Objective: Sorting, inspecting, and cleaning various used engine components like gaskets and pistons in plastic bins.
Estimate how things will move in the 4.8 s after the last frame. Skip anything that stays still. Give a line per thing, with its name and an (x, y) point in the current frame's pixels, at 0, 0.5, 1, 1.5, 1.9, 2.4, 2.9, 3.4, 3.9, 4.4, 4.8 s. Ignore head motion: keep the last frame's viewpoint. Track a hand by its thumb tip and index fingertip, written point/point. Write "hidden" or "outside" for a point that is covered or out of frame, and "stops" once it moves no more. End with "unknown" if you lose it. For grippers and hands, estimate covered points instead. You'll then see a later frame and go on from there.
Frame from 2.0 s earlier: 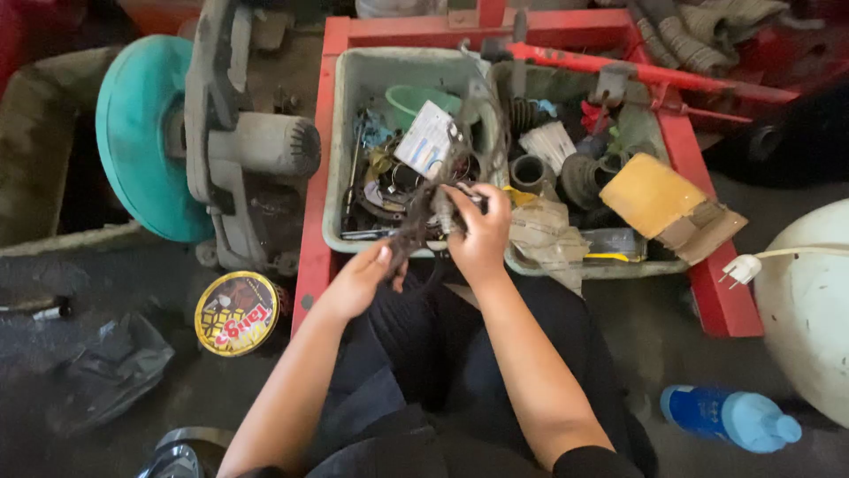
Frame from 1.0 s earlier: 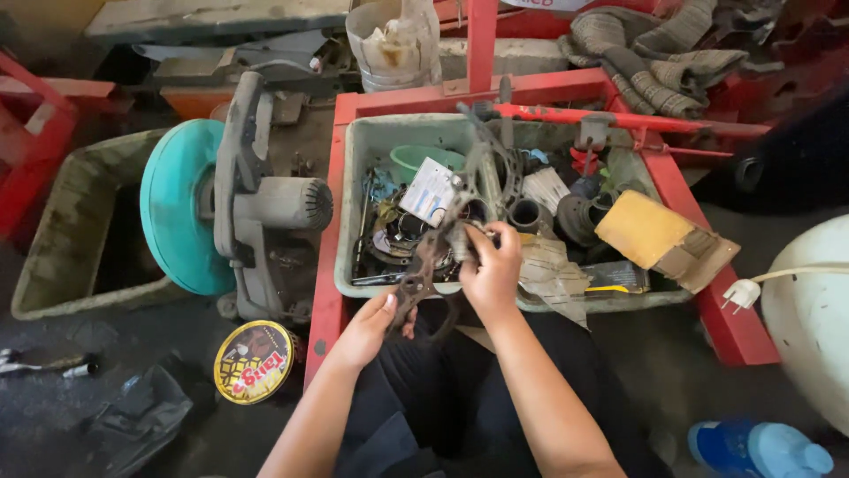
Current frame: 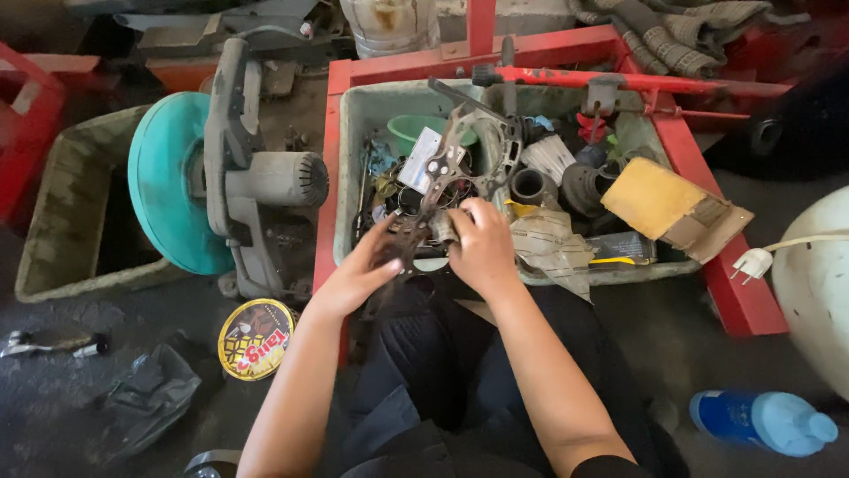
metal cylinder head gasket: (432, 199) (416, 217) (403, 204) (394, 204) (410, 214) (409, 221) (423, 221) (411, 223) (427, 231) (425, 237) (414, 238)
dirty grey rag: (444, 226) (493, 199) (469, 214) (466, 206) (462, 234) (508, 201) (473, 228) (525, 202) (476, 230) (510, 204) (484, 199)
left hand: (399, 263)/(395, 220) (385, 243)/(392, 228) (368, 237)/(370, 221) (359, 236)/(362, 222) (375, 244)/(381, 234) (372, 249)/(377, 240) (386, 251)/(392, 238) (372, 251)/(379, 241) (388, 257)/(395, 246) (387, 262)/(394, 251) (379, 260)/(386, 248)
right hand: (458, 239)/(451, 214) (475, 204)/(497, 189) (469, 205)/(473, 188) (483, 203)/(475, 185) (455, 224)/(457, 198) (506, 197)/(510, 186) (465, 214)/(473, 193) (531, 192)/(529, 180) (468, 216)/(472, 199) (505, 200)/(508, 195) (482, 209)/(492, 184)

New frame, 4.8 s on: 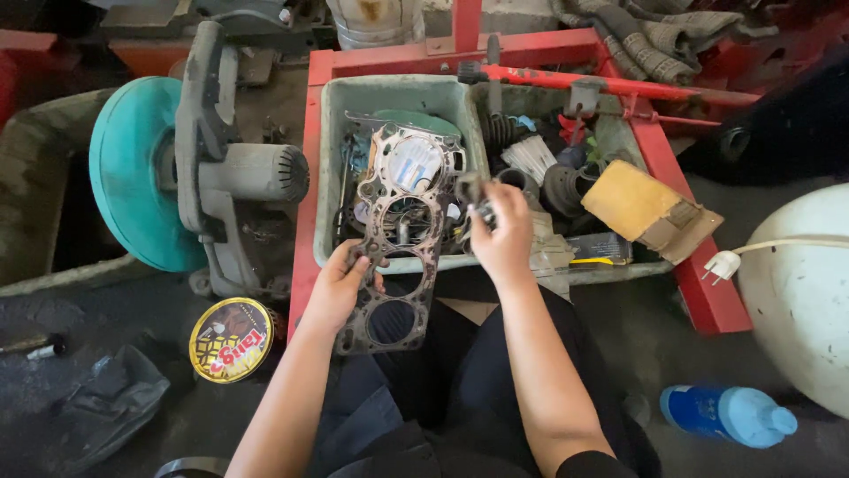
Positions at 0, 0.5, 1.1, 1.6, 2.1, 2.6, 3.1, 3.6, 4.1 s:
metal cylinder head gasket: (403, 236) (387, 211) (371, 197) (401, 216) (406, 217) (417, 232) (406, 211) (414, 231) (407, 220)
dirty grey rag: (475, 199) (420, 229) (384, 250) (402, 223) (405, 227) (435, 211) (392, 234) (431, 214) (406, 226)
left hand: (367, 258)/(375, 246) (357, 240)/(359, 221) (344, 229)/(343, 214) (384, 252)/(387, 236) (381, 249)/(387, 231) (396, 266)/(405, 250) (372, 247)/(377, 225) (393, 264)/(402, 251) (383, 253)/(392, 241)
right hand: (472, 209)/(483, 184) (426, 251)/(421, 221) (412, 274)/(396, 247) (422, 256)/(401, 219) (429, 253)/(401, 224) (450, 239)/(435, 202) (418, 261)/(390, 235) (450, 240)/(432, 208) (430, 253)/(406, 226)

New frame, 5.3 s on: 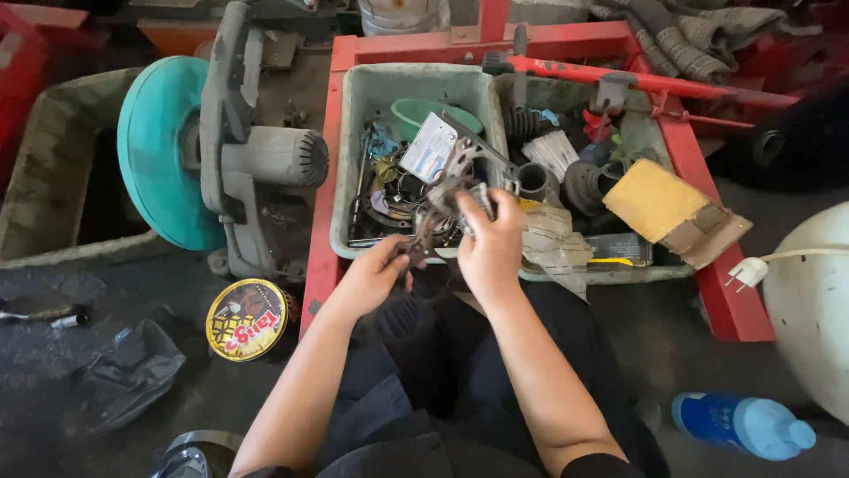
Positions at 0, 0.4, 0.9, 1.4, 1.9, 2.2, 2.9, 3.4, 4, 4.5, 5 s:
metal cylinder head gasket: (435, 223) (418, 202) (441, 242) (440, 245) (417, 216) (420, 226) (424, 236) (416, 209) (428, 247) (419, 232) (422, 217)
dirty grey rag: (460, 200) (413, 225) (479, 196) (490, 192) (418, 220) (441, 214) (462, 206) (419, 226) (483, 203) (439, 218) (422, 227)
left hand: (407, 259)/(418, 247) (384, 238)/(392, 223) (410, 276)/(422, 265) (405, 281)/(418, 275) (384, 246)/(391, 231) (385, 257)/(397, 246) (392, 265)/(402, 257) (381, 240)/(387, 227) (390, 272)/(401, 262) (391, 260)/(402, 247) (391, 248)/(399, 233)
right hand: (474, 233)/(460, 195) (435, 253)/(409, 225) (489, 228)/(478, 190) (496, 221)/(490, 184) (439, 251)/(417, 220) (456, 243)/(437, 205) (470, 237)/(458, 202) (439, 256)/(416, 226) (492, 230)/(483, 187) (452, 250)/(432, 213) (442, 259)/(416, 225)

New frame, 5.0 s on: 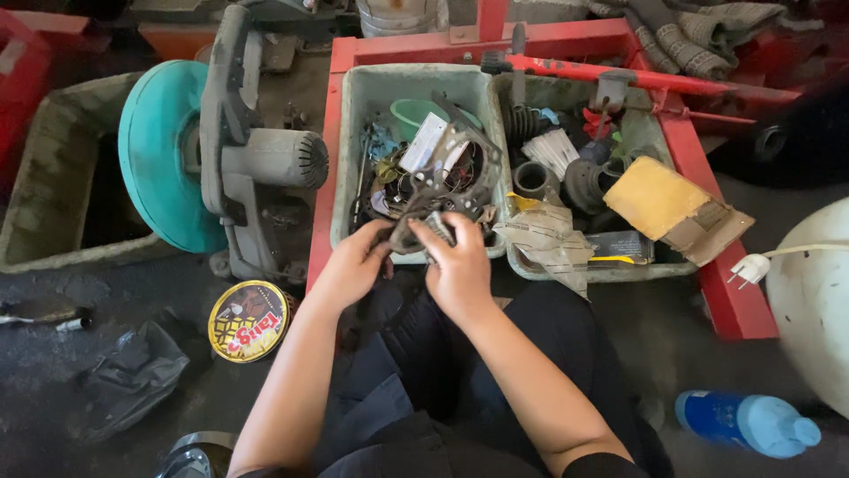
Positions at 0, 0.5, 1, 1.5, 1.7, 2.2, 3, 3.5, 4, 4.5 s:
metal cylinder head gasket: (419, 215) (430, 246) (419, 216) (399, 207) (401, 202) (349, 167) (341, 165) (366, 161) (296, 158) (329, 156)
dirty grey rag: (419, 226) (479, 200) (419, 227) (423, 240) (427, 239) (416, 235) (405, 246) (400, 258) stops
left hand: (389, 247)/(396, 231) (400, 276)/(413, 267) (388, 243)/(395, 230) (369, 229)/(375, 214) (366, 226)/(371, 209) (328, 202)/(330, 187) (323, 201)/(325, 188) (350, 211)/(358, 199) (287, 192)/(282, 180) (326, 205)/(324, 191)
right hand: (439, 257)/(413, 224) (488, 230)/(478, 189) (438, 263)/(409, 228) (438, 264)/(408, 234) (443, 262)/(413, 228) (437, 267)/(406, 234) (422, 277)/(392, 245) (416, 275)/(385, 248) (413, 276)/(383, 261) (415, 277)/(380, 256)

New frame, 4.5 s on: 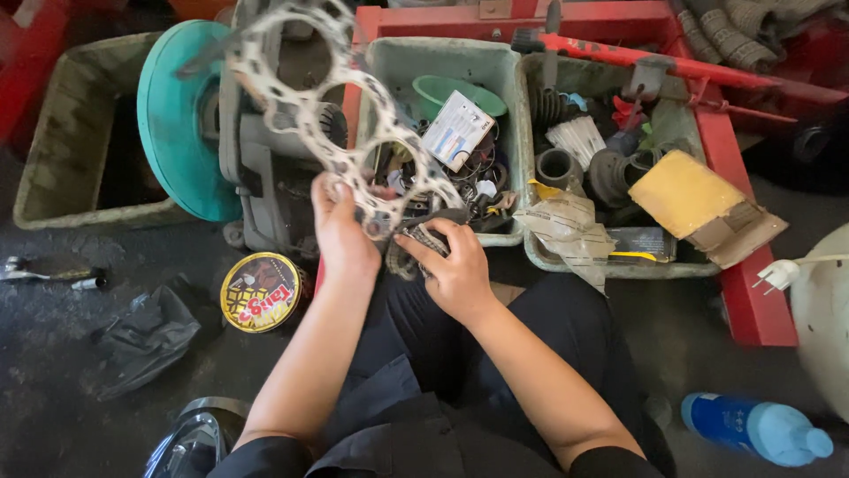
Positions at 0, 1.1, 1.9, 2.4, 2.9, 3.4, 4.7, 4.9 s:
metal cylinder head gasket: (350, 133) (321, 137) (410, 172) (430, 222) (421, 247) (412, 274) (408, 283) (408, 306)
dirty grey rag: (419, 247) (439, 236) (484, 214) (505, 207) (532, 200) (517, 205) (500, 211) (502, 208)
left hand: (345, 183)/(343, 169) (304, 172)/(298, 158) (373, 204)/(373, 187) (386, 239)/(396, 223) (370, 261)/(383, 242) (370, 277)/(383, 272) (358, 285)/(372, 282) (369, 300)/(382, 297)
right hand: (431, 261)/(398, 238) (444, 256)/(416, 240) (489, 237)/(466, 203) (505, 224)/(489, 190) (525, 220)/(516, 181) (517, 223)/(503, 189) (508, 225)/(485, 196) (508, 228)/(488, 196)

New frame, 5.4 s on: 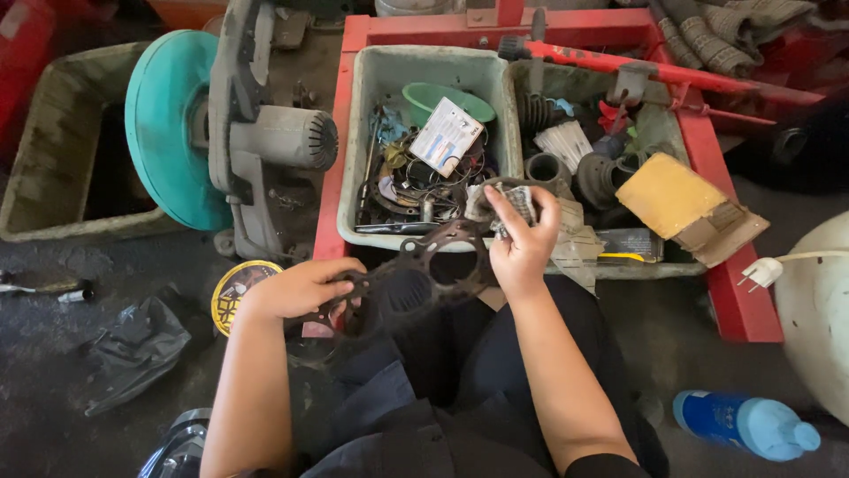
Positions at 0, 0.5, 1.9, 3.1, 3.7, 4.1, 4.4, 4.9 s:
metal cylinder head gasket: (398, 284) (389, 266) (394, 292) (401, 305) (391, 272) (402, 300) (392, 271) (401, 300)
dirty grey rag: (501, 206) (501, 208) (486, 214) (487, 216) (490, 212) (492, 216) (490, 211) (494, 218)
left hand: (353, 290)/(363, 290) (339, 270)/(352, 264) (351, 291)/(366, 285) (363, 300)/(377, 297) (343, 281)/(355, 277) (368, 299)/(381, 293) (346, 284)/(360, 278) (366, 299)/(380, 291)
right hand: (507, 228)/(491, 191) (507, 231)/(491, 195) (493, 231)/(470, 202) (491, 233)/(469, 204) (498, 231)/(475, 203) stops

